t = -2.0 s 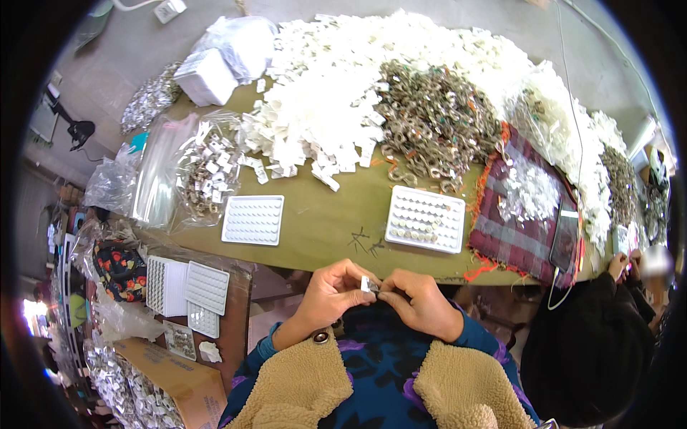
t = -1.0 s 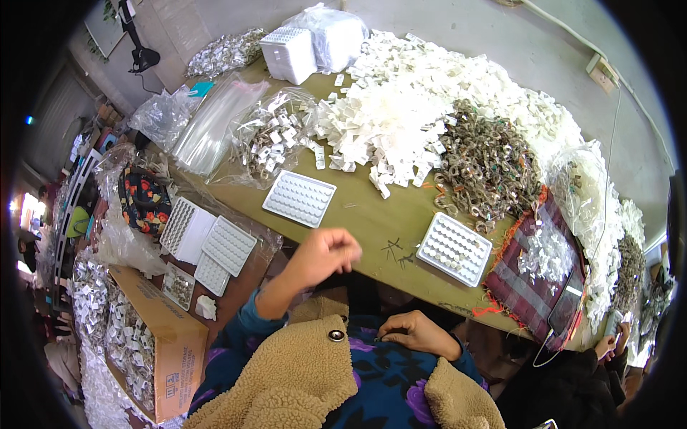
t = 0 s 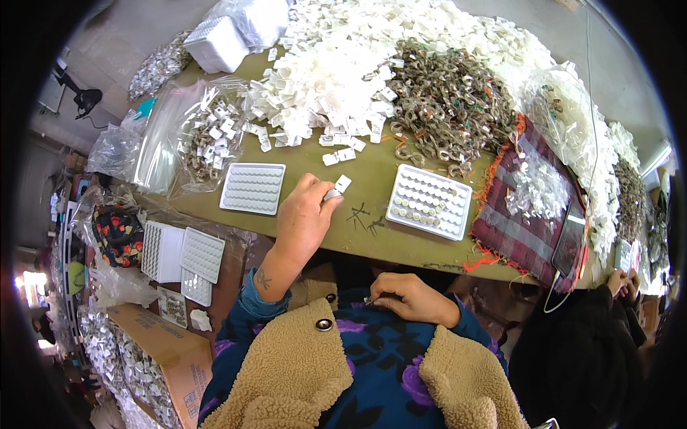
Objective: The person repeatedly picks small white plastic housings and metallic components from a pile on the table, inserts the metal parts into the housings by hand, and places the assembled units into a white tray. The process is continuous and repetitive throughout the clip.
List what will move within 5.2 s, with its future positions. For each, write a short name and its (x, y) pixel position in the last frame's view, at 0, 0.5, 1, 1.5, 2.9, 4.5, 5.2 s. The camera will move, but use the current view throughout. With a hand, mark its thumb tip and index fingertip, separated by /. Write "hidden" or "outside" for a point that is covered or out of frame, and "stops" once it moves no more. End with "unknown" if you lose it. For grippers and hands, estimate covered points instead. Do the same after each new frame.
small white plastic housing: (338, 188) (359, 229) (368, 247) (366, 242) (348, 253) (404, 245) (407, 238)
coiled wire with small circuit board: (368, 300) (378, 258) (395, 284) (379, 283) (371, 258) hidden hidden
left hand: (332, 200)/(328, 192) (360, 240)/(363, 227) (359, 249)/(367, 250) (358, 249)/(363, 244) (361, 263)/(351, 248) (399, 255)/(404, 249) (396, 244)/(409, 238)
right hand: (378, 305)/(375, 297) (376, 244)/(376, 239) (380, 255)/(380, 255) (376, 256)/(376, 256) (376, 263)/(381, 262) (434, 229)/(441, 222) (427, 250)/(429, 239)

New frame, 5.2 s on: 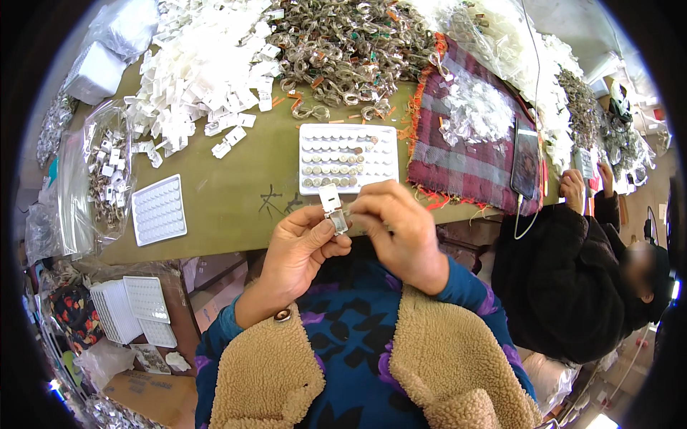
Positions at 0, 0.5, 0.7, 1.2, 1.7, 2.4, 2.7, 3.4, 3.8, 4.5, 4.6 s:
small white plastic housing: (334, 209) (331, 212) (328, 217) (325, 208) (320, 218) (359, 207) (366, 239) (425, 221) (437, 203) (446, 201) (448, 204)
coiled wire with small circuit board: hidden hidden (343, 231) (345, 225) (353, 236) (365, 252) (359, 276) hidden hidden hidden hidden
left hand: (322, 220)/(336, 208) (322, 230)/(335, 223) (325, 228)/(333, 219) (323, 219)/(333, 205) (314, 232)/(324, 223) (358, 230)/(362, 231) (351, 219)/(372, 225) (416, 204)/(418, 216) (432, 188)/(437, 194) (433, 192)/(440, 188) (433, 195)/(441, 192)
right hand: (360, 217)/(358, 205) (345, 241)/(335, 224) (365, 215)/(359, 194) (371, 183)/(366, 168) (331, 237)/(328, 224) (359, 210)/(358, 206) (370, 256)/(373, 228) (420, 232)/(442, 221) (452, 163)/(457, 161) (463, 210)/(464, 183) (463, 214)/(464, 187)

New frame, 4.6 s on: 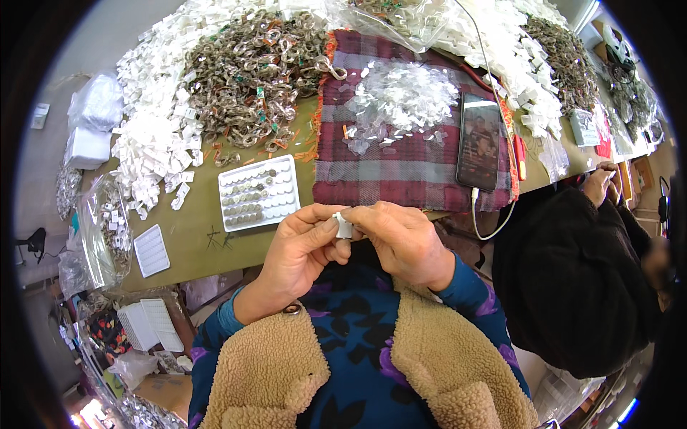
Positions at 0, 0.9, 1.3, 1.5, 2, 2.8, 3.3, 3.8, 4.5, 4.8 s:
small white plastic housing: (342, 225) (339, 245) (305, 250) (272, 239) hidden hidden hidden hidden (216, 253) (224, 253)
coiled wire with small circuit board: hidden hidden hidden hidden (246, 151) (209, 243) (225, 249) (270, 214) (264, 241) (253, 243)
small white plastic housing: hidden hidden hidden hidden hidden (176, 199) (176, 199) (184, 192) (238, 246) (229, 245)
left hand: (326, 218)/(344, 211) (332, 243)/(341, 232) (296, 253)/(307, 243) (263, 238)/(275, 229) (197, 210)/(207, 218) (190, 232)/(205, 234) (225, 255)/(229, 259) (187, 198)/(182, 196) (236, 250)/(232, 240) (236, 250)/(244, 235)
right hand: (368, 232)/(344, 209) (355, 247)/(348, 233) (320, 245)/(316, 247) (282, 238)/(279, 238) (257, 154)/(258, 152) (209, 243)/(216, 234) (227, 247)/(231, 244) (267, 211)/(270, 207) (252, 215)/(255, 215) (245, 223)/(247, 218)

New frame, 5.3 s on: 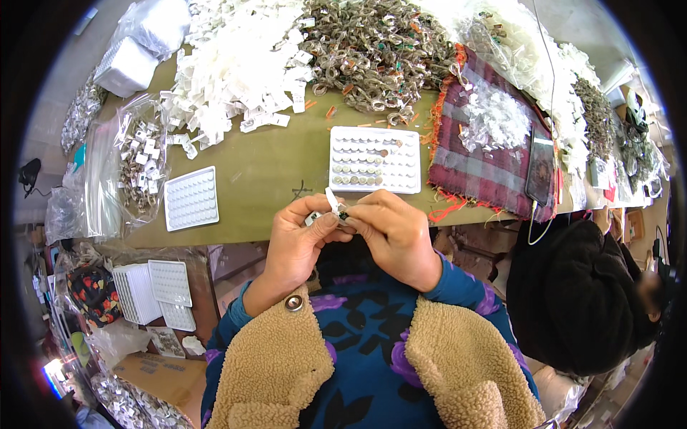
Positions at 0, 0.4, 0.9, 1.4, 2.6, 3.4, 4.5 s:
small white plastic housing: (312, 219) (317, 215) (317, 216) (315, 213) (320, 237) (322, 215) (329, 227)
coiled wire with small circuit board: (345, 214) (349, 216) (350, 216) (347, 205) (377, 238) (365, 224) hidden
small white plastic housing: (334, 204) (339, 204) (335, 204) (335, 197) (338, 226) (349, 198) (355, 206)
left hand: (329, 211)/(338, 203) (331, 208)/(338, 206) (331, 214)/(337, 206) (333, 207)/(335, 201) (334, 235)/(347, 221) (339, 211)/(346, 203) (344, 220)/(354, 210)
right hand: (352, 223)/(351, 206) (357, 219)/(355, 212) (360, 213)/(356, 212) (364, 231)/(343, 210) (360, 250)/(358, 245) (401, 174)/(391, 157) (366, 226)/(357, 217)

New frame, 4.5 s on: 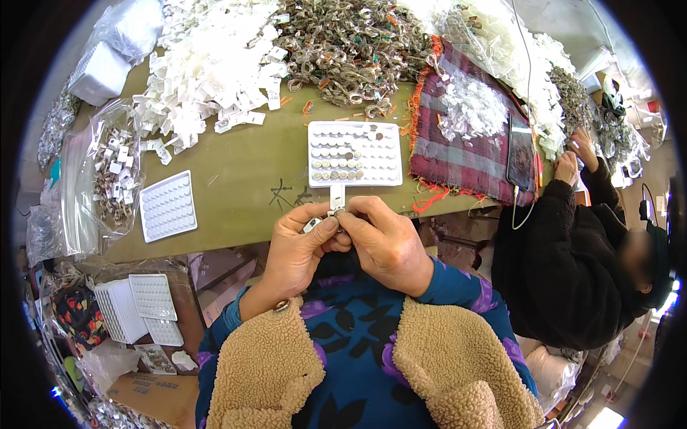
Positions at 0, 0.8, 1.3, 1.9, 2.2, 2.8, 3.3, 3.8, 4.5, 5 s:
small white plastic housing: (311, 225) (300, 210) (312, 210) hidden hidden hidden hidden hidden hidden hidden
coiled wire with small circuit board: hidden (347, 222) (353, 218) (346, 231) (342, 237) (334, 252) (353, 237) (368, 224) hidden hidden
small white plastic housing: (337, 202) (321, 199) (334, 195) (330, 214) (316, 215) (326, 233) (342, 228) (354, 226) (334, 228) (326, 230)
left hand: (327, 217)/(336, 206) (322, 207)/(329, 199) (326, 204)/(337, 194) (322, 230)/(332, 225) (308, 225)/(321, 218) (308, 230)/(326, 231) (325, 214)/(334, 226) (351, 218)/(351, 217) (318, 222)/(334, 213) (310, 224)/(325, 215)
right hand: (351, 222)/(341, 213) (387, 142)/(386, 129) (358, 203)/(357, 193) (337, 231)/(335, 224) (318, 256)/(316, 235) (323, 238)/(322, 220) (345, 238)/(356, 229) (461, 147)/(461, 144) (386, 200)/(387, 196) (340, 228)/(340, 221)

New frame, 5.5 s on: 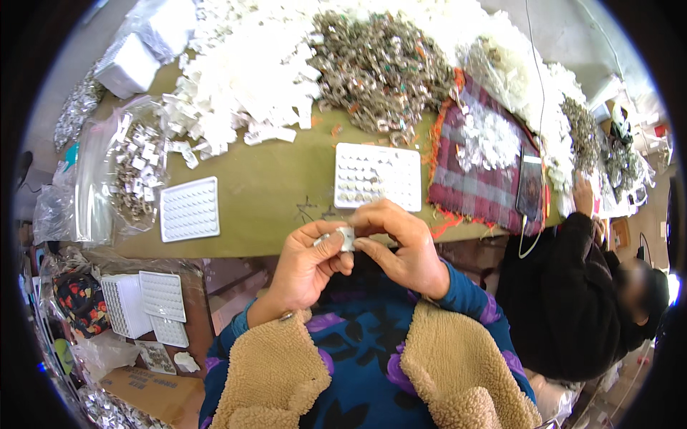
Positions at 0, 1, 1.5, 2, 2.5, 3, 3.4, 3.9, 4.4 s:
small white plastic housing: (346, 238) (281, 204) (308, 243) (300, 231) hidden hidden hidden (318, 265) (300, 248)
small white plastic housing: hidden (291, 142) (324, 229) (312, 209) (297, 197) (279, 203) (311, 247) (337, 265) (317, 239)
coiled wire with small circuit board: hidden hidden hidden (331, 118) (353, 63) (333, 84) (337, 254) (354, 268) (346, 254)
left hand: (334, 233)/(346, 229) (271, 183)/(287, 182) (307, 215)/(329, 233) (301, 219)/(325, 207) (287, 204)/(307, 198) (273, 210)/(290, 200) (327, 258)/(322, 238) (349, 274)/(342, 256) (332, 256)/(324, 240)
right hand: (362, 241)/(361, 230) (306, 152)/(311, 148) (354, 235)/(350, 225) (346, 138)/(342, 132) (343, 55)/(348, 48) (323, 81)/(334, 74) (328, 262)/(338, 257) (353, 264)/(356, 271) (352, 256)/(349, 253)

